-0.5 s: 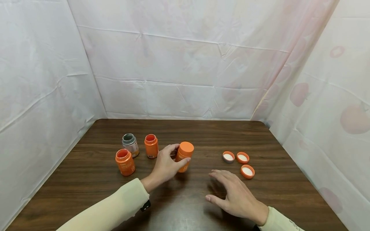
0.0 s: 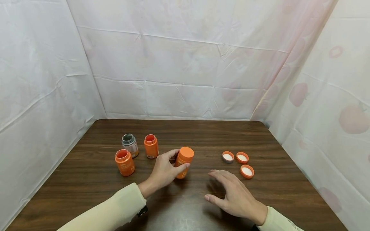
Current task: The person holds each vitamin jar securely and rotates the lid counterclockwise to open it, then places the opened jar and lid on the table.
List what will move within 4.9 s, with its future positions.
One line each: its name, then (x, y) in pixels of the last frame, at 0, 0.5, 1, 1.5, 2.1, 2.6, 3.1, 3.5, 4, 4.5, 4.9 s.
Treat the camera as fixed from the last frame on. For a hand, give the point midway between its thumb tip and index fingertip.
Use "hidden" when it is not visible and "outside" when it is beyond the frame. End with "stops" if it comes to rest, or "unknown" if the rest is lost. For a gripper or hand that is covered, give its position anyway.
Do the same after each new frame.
orange vitamin jar: (183, 166) (183, 172) (185, 176) (187, 180) (188, 182) stops
orange lid with white liner: (186, 153) (188, 159) (191, 165) (194, 169) (197, 174) (199, 175) (200, 175) stops
left hand: (185, 159) (187, 164) (190, 170) (193, 175) (196, 180) (196, 181) (197, 183) (198, 183) stops
right hand: (206, 187) (206, 186) (206, 184) (205, 183) (202, 181) (198, 179) (196, 179) (195, 179) (196, 179) stops

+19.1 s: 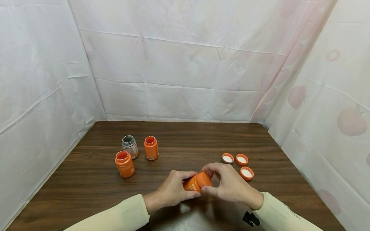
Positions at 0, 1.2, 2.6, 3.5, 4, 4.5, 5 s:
orange vitamin jar: (193, 184) (193, 183) (192, 182) (190, 180) (188, 180) (184, 178) (181, 178)
orange lid with white liner: (205, 180) (206, 179) (211, 178) (211, 178) (213, 178) (217, 175) (221, 172)
left hand: (200, 189) (200, 189) (198, 185) (196, 183) (192, 181) (189, 178) (184, 177)
right hand: (201, 184) (205, 184) (209, 182) (212, 182) (215, 182) (218, 179) (222, 176)

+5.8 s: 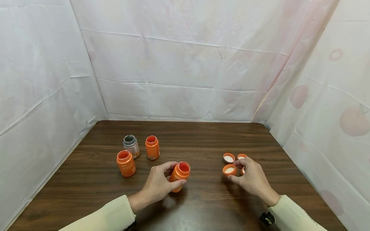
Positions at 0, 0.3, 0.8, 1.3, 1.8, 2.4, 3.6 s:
orange vitamin jar: (179, 176) (179, 176) (178, 176) (177, 177) (174, 174) (167, 170) hidden
left hand: (182, 175) (182, 175) (180, 174) (180, 175) (176, 172) (167, 168) unknown
right hand: (230, 173) (232, 174) (233, 175) (236, 178) (232, 173) (224, 169) unknown

